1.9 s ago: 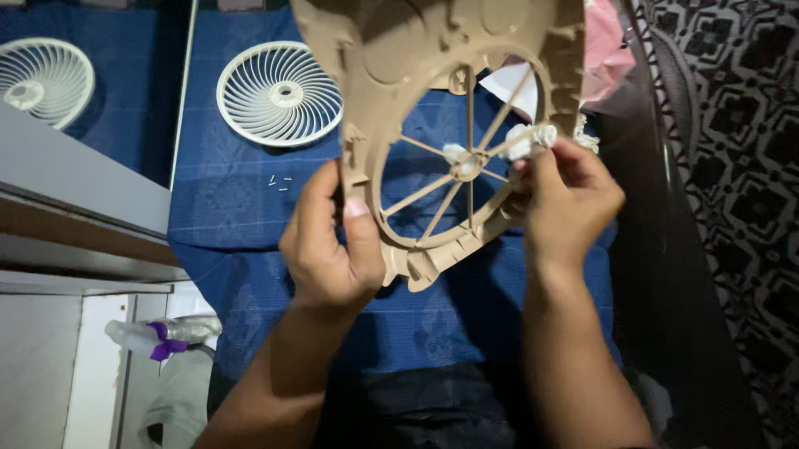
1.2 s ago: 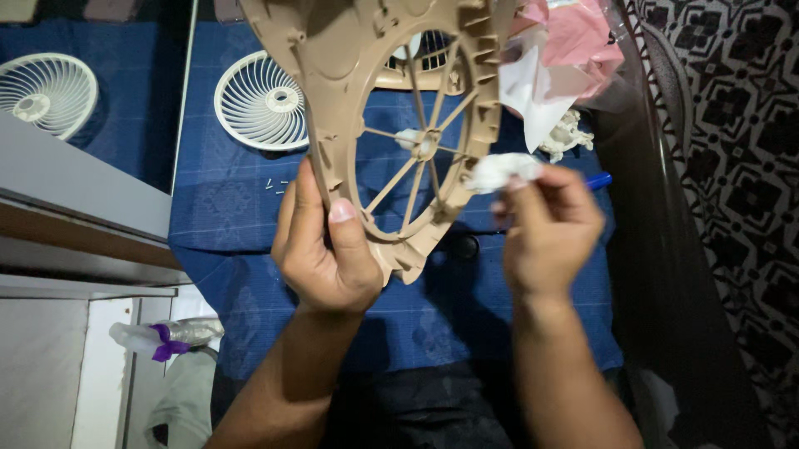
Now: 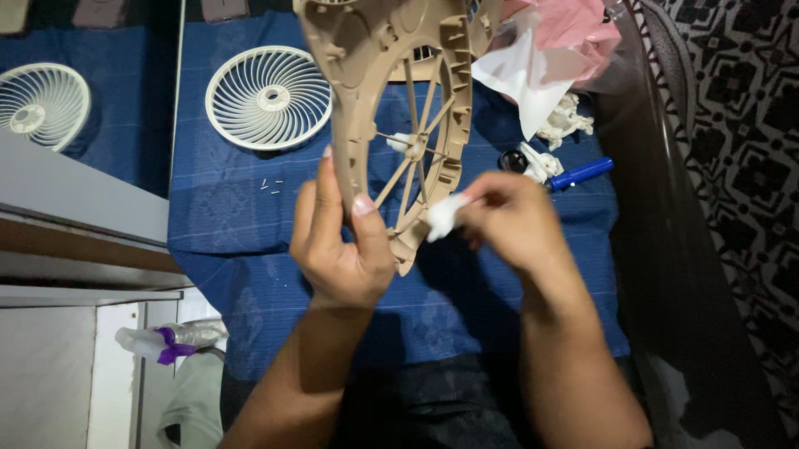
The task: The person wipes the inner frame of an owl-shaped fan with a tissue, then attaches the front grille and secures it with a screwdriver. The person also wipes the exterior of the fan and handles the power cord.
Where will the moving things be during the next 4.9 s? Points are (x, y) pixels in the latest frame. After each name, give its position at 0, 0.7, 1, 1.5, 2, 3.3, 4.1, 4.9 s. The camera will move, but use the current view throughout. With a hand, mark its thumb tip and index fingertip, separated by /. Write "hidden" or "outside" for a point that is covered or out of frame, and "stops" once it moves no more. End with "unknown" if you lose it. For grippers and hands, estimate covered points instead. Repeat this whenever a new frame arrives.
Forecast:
beige owl-face fan front cover: (399, 112) (401, 119) (390, 118) (377, 116) (380, 119) (364, 109) (373, 127) (388, 166)
small crumpled white tissue: (446, 216) (455, 170) (432, 195) (439, 202) (449, 206) (413, 213) (578, 165) (553, 184)
left hand: (359, 196)/(326, 148) (354, 207)/(326, 156) (336, 194)/(308, 148) (314, 186)/(293, 142) (320, 185)/(295, 137) (320, 185)/(287, 139) (272, 180)/(301, 168) (425, 257)/(441, 209)
right hand: (459, 204)/(461, 203) (468, 170)/(463, 161) (440, 195)/(441, 186) (456, 207)/(456, 205) (457, 213)/(449, 208) (430, 222)/(415, 214) (590, 167)/(591, 156) (572, 189)/(571, 176)

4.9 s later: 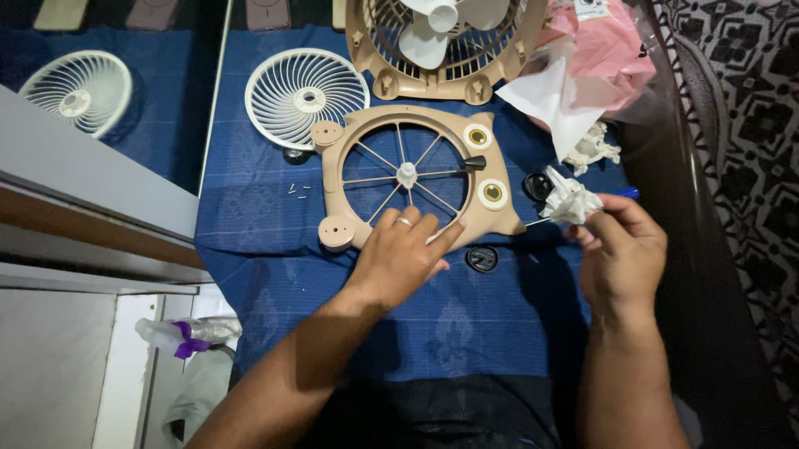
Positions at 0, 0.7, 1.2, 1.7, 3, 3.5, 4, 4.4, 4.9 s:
beige owl-face fan front cover: (415, 176) (420, 180) (420, 180) (430, 194) (434, 268) stops
small crumpled white tissue: (574, 205) (468, 267) (620, 144) hidden hidden hidden hidden hidden hidden
round white spiral fan grille: (307, 99) (307, 99) (307, 99) (307, 99) (307, 99) (295, 73) (324, 72) (422, 113) (434, 130)
left hand: (444, 267)/(463, 221) (460, 276)/(460, 253) (360, 201)/(347, 180) (357, 223)/(330, 198) (321, 187)/(307, 167) (313, 144)/(313, 135) (245, 113)/(246, 104) (326, 151)/(333, 148) (355, 172)/(347, 160)
right hand: (593, 211)/(593, 198) (484, 270)/(474, 258) (630, 153)/(631, 147) (496, 207)/(543, 186) (472, 236)/(497, 179) (484, 209)/(503, 172) (478, 188)/(487, 150) (519, 174)/(510, 152) (511, 177)/(518, 157)

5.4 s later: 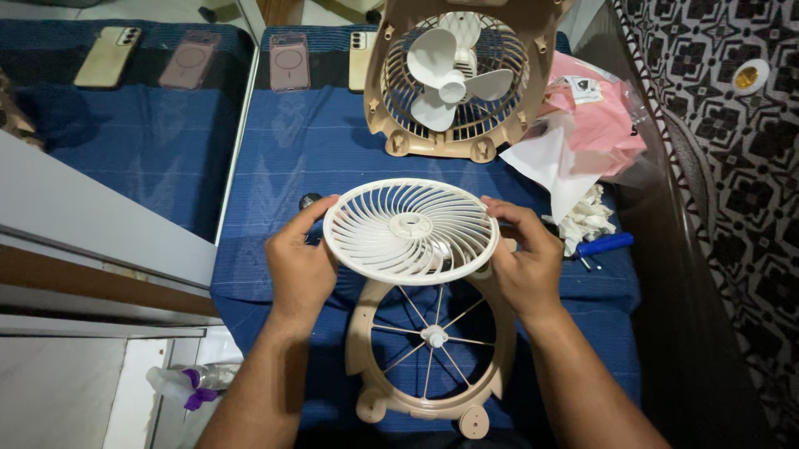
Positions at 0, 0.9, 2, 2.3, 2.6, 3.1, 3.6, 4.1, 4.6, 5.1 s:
beige owl-face fan front cover: (432, 329) (432, 329) (432, 329) (432, 329) (432, 329) (432, 329) (436, 328) (436, 238) (454, 66) (448, 56)
round white spiral fan grille: (411, 231) (450, 153) (416, 148) (409, 156) (368, 127) (287, 189) stops
beige fan body with white blades: (459, 72) (459, 72) (459, 72) (459, 72) (459, 72) (459, 72) (459, 72) (459, 72) (459, 72) (450, 56)
left hand: (346, 220)/(336, 195) (388, 181)/(387, 177) (355, 171)/(351, 171) (379, 190)/(375, 185) (300, 190)/(285, 178) (245, 224)/(225, 215) (362, 295)/(350, 290) (373, 248)/(358, 216) (378, 76)/(356, 25) (378, 58)/(349, 16)
right hand: (486, 226)/(490, 211) (507, 170)/(512, 156) (474, 159)/(476, 159) (465, 164)/(466, 169) (420, 161)/(418, 161) (335, 193)/(337, 205) (496, 306)/(519, 316) (504, 258)/(520, 239) (526, 93)/(553, 68) (513, 80)/(533, 35)

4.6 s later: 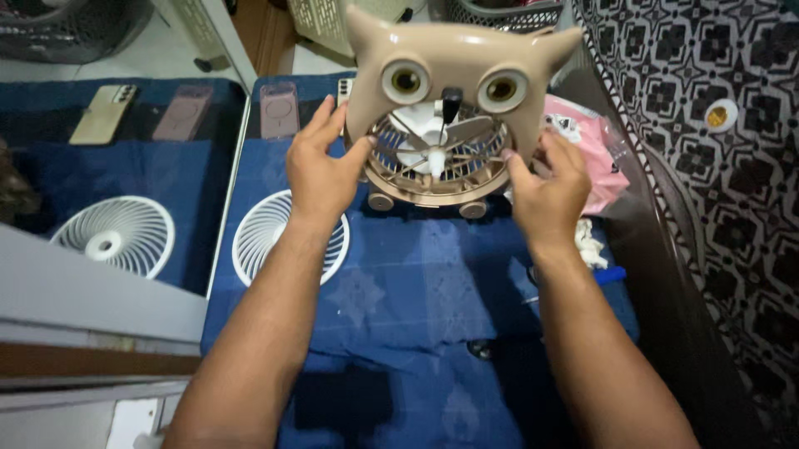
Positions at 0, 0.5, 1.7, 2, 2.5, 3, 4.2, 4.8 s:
beige owl-face fan front cover: (443, 125) (437, 113) (444, 255) (438, 267) (447, 259) stops
beige fan body with white blades: (439, 135) (437, 122) (444, 272) (438, 282) (447, 274) stops
left hand: (371, 139)/(349, 96) (371, 122)/(343, 86) (373, 229)/(353, 230) (341, 291)/(329, 255) (399, 356)/(355, 311) (395, 355)/(364, 324) (391, 362)/(366, 328) (370, 339)/(359, 314)
right hand: (513, 151)/(537, 128) (499, 139)/(516, 98) (518, 218)/(521, 217) (535, 276)/(537, 243) (542, 330)/(555, 312) (504, 355)/(525, 327) (497, 361)/(518, 331) (532, 340)/(512, 338)

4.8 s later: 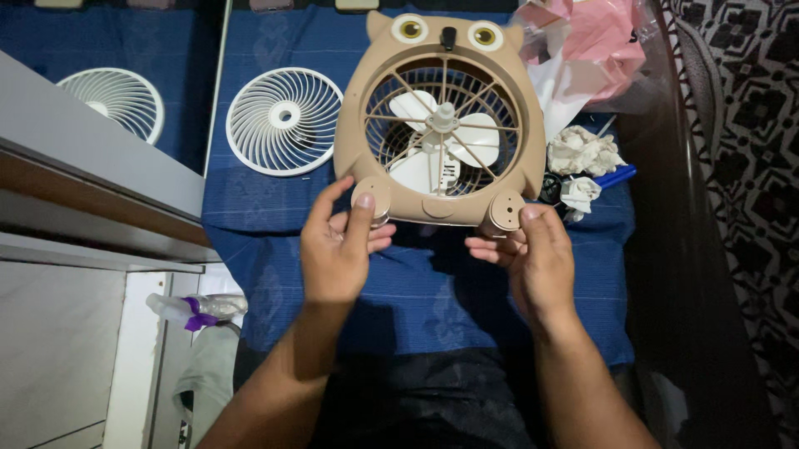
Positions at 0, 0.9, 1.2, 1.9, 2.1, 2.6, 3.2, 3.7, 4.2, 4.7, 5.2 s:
beige owl-face fan front cover: (442, 125) (446, 121) (440, 118) (442, 121) (441, 122) (444, 130) (463, 24) (463, 35) (468, 40) stops
beige fan body with white blades: (441, 136) (444, 134) (437, 133) (439, 139) (439, 140) (441, 144) (458, 49) (457, 57) (460, 65) stops
large white tissue sheet: (557, 95) (557, 95) (557, 95) (557, 95) (557, 95) (557, 95) (557, 95) (557, 95) (557, 95) (557, 95) (634, 68)
left hand: (366, 203)/(356, 186) (373, 204)/(338, 175) (335, 150)/(319, 132) (357, 79)/(352, 76) (360, 81)/(351, 82) (397, 25)/(407, 51) outside (404, 19)/outside (421, 172)/(414, 167) (413, 204)/(405, 167) (424, 205)/(433, 184)
right hand: (529, 212)/(509, 213) (529, 208)/(536, 183) (554, 170)/(553, 149) (529, 89)/(514, 102) (529, 86)/(514, 109) (519, 50)/(499, 66) outside (564, 10)/outside (496, 167)/(484, 174) (524, 162)/(540, 141) (691, 92)/(680, 72)

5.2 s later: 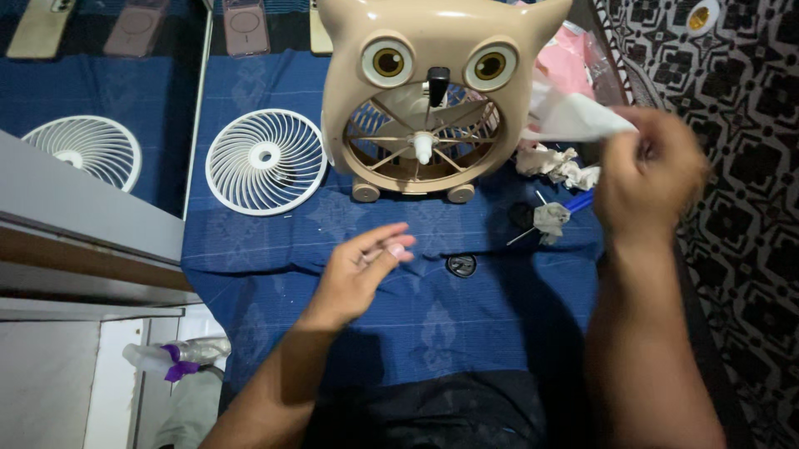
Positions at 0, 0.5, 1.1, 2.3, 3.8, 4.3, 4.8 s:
large white tissue sheet: (577, 118) (398, 221) (409, 263) (397, 271) (531, 215) (433, 285) (308, 209)
left hand: (398, 249)/(407, 226) (395, 253)/(410, 240) (416, 303)/(402, 291) (384, 264)/(420, 250) (401, 277)/(382, 241) (444, 295)/(460, 302) (280, 220)/(298, 186)
right hand: (628, 139)/(616, 121) (394, 322)/(399, 309) (418, 250)/(409, 236) (386, 280)/(397, 222) (597, 215)/(559, 160) (463, 224)/(428, 212) (367, 331)/(363, 278)

